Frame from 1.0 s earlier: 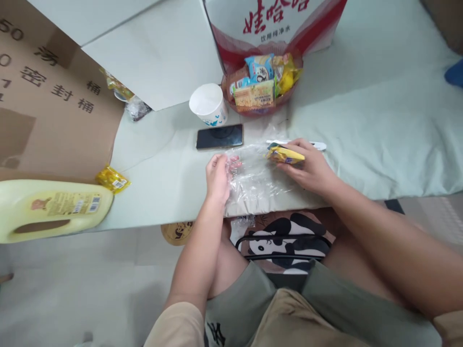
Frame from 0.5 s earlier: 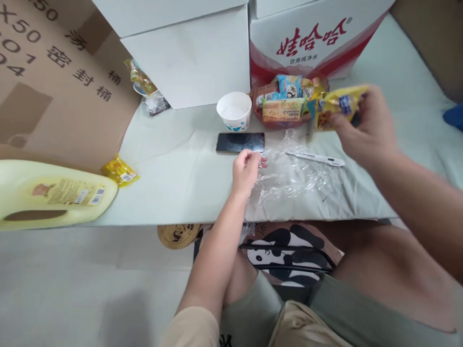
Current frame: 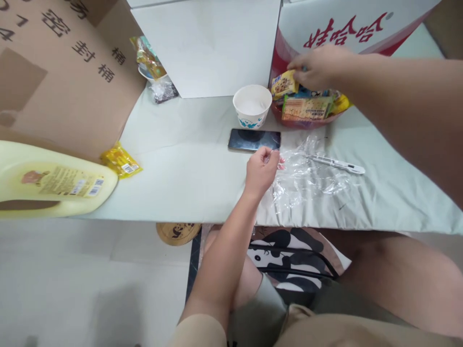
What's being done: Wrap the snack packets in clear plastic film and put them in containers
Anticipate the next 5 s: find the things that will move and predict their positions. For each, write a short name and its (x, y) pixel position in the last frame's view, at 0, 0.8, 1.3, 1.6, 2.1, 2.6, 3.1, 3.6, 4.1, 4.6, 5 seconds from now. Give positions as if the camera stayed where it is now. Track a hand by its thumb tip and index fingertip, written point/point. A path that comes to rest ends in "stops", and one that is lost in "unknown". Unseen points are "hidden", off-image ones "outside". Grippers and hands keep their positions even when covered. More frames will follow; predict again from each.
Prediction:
yellow cookie packet: (332, 97) (288, 83) stops
clear plastic film sheet: (307, 181) (288, 189) (300, 192) (297, 193) (302, 197) (305, 214) (304, 203) (297, 185) (293, 186) (293, 189) (300, 198)
left hand: (278, 150)/(276, 160) (281, 179)/(272, 154) (268, 152)/(263, 157) (287, 164)/(273, 153) (269, 162)/(263, 150) (279, 163)/(273, 165) (256, 146)/(253, 153) (255, 158)/(248, 145) (260, 180)/(258, 179) (252, 152)/(243, 158) (268, 160)/(259, 167)

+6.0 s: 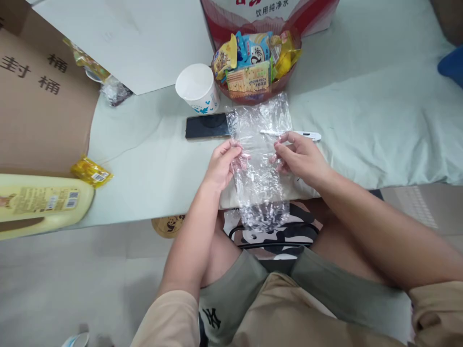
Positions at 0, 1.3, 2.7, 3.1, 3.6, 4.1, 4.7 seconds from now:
clear plastic film sheet: (259, 159) (248, 169) (255, 149) (259, 148) (258, 155) (265, 137) (257, 152)
left hand: (244, 146)/(240, 150) (234, 141)/(227, 150) (241, 147)/(233, 149) (239, 151)/(240, 144) (237, 155)/(231, 151) (223, 139)/(212, 141) (256, 152)/(256, 149)
right hand: (269, 145)/(275, 148) (257, 181)/(253, 175) (266, 152)/(272, 151) (272, 148)/(267, 136) (271, 151)/(280, 138) (276, 146)/(284, 147) (264, 149)/(270, 143)

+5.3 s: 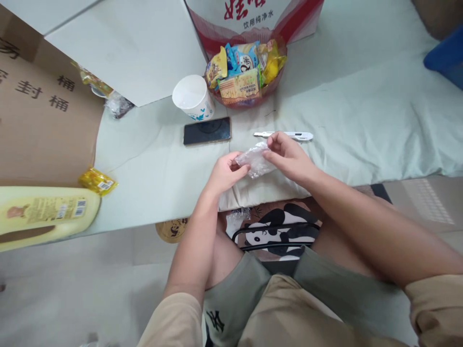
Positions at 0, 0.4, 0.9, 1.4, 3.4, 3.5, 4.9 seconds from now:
clear plastic film sheet: (255, 159) (237, 149) (195, 91) hidden (190, 100) stops
white plastic dish: (98, 92) (98, 92) (98, 92) (98, 92) (88, 90) (88, 89) outside
bunch of film-wrapped snacks: (95, 82) (95, 82) (95, 82) (95, 82) (83, 78) (83, 78) (111, 122)
left hand: (254, 168)/(247, 164) (229, 153)/(217, 155) (188, 104)/(192, 102) (209, 109)/(205, 99) (126, 108)/(115, 109) (125, 108)/(116, 107) outside
right hand: (259, 157)/(265, 149) (255, 148)/(260, 149) (254, 143)/(256, 147) (245, 149)/(247, 151) (238, 173)/(240, 178) stops

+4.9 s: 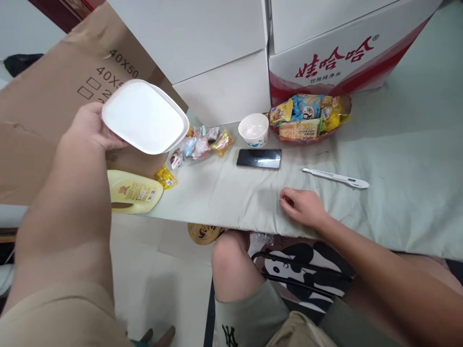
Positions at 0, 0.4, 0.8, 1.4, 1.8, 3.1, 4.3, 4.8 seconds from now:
white plastic dish: (145, 117) (144, 102) (175, 113) (158, 121) (164, 133) (166, 136) stops
white utility knife: (336, 178) (336, 178) (336, 178) (336, 178) (336, 178) (336, 178) (331, 174) (327, 173)
golden yellow snack packet: (223, 143) (223, 143) (223, 143) (223, 143) (223, 143) (222, 136) (273, 171) (274, 172)
clear plastic film wrapper: (223, 143) (223, 143) (223, 143) (223, 143) (223, 143) (222, 136) (273, 169) (278, 173)
left hand: (124, 110)/(130, 107) (143, 118)/(141, 113) (175, 121)/(175, 117) (170, 140)/(168, 136) (170, 155)/(168, 152) (221, 146)/(223, 134) (275, 170)/(262, 162) (283, 182)/(267, 161)
right hand: (283, 200)/(283, 203) (282, 201)/(284, 204) (283, 199)/(284, 204) (282, 201)/(284, 205) (282, 201)/(283, 204) (281, 200)/(281, 203) (332, 179)/(334, 167) (328, 179)/(325, 177)

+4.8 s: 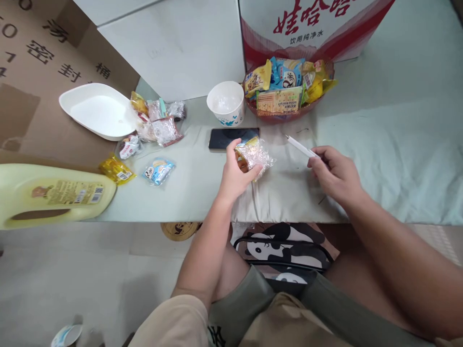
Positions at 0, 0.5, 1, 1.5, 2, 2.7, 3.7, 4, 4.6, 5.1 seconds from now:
white utility knife: (307, 152) (284, 163) (307, 147) (315, 153) stops
golden yellow snack packet: (252, 156) (253, 155) (261, 158) (265, 164) (268, 171) (271, 169) (260, 178) (269, 171) (262, 174) (264, 176)
clear plastic film wrapper: (255, 156) (256, 153) (262, 159) (265, 164) (262, 171) (270, 171) (258, 183) (264, 177) (260, 186) (264, 191)
left hand: (262, 166)/(243, 142) (268, 164)/(248, 147) (258, 152)/(250, 155) (254, 158)/(251, 158) (243, 153)/(240, 148) (251, 170)/(254, 167) (235, 178)/(240, 180) (232, 169)/(229, 175) (245, 206)/(241, 207) (237, 188)/(237, 185)
right hand: (308, 159)/(305, 158) (290, 174)/(281, 161) (311, 160)/(301, 147) (283, 182)/(278, 177) (288, 176)/(285, 177) (298, 169)/(292, 163) (286, 190)/(282, 198) (298, 180)/(292, 192) (286, 194)/(281, 198) (280, 202)/(288, 207)

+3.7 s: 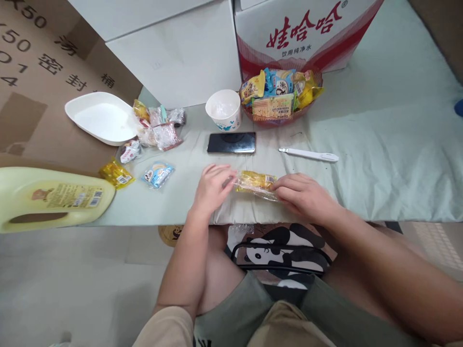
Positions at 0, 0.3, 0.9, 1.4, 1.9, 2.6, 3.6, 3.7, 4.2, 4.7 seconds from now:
golden yellow snack packet: (258, 180) (265, 173) (260, 177) (262, 179) (263, 183) hidden (309, 58) stops
clear plastic film wrapper: (256, 186) (261, 180) (257, 189) (262, 195) (253, 200) (265, 188) (256, 189) (251, 189) (261, 189) (265, 187)
left hand: (234, 180)/(238, 182) (231, 171)/(227, 177) (244, 208)/(239, 208) (235, 190)/(236, 188) (241, 179)/(238, 173) (235, 169)/(235, 171) (238, 174)/(239, 163) (227, 168)/(228, 155) (243, 185)/(245, 173) (242, 191)/(245, 175)
right hand: (282, 191)/(279, 199) (293, 181)/(288, 193) (283, 196)/(279, 199) (277, 204)/(285, 208) (276, 196)/(274, 193) unknown

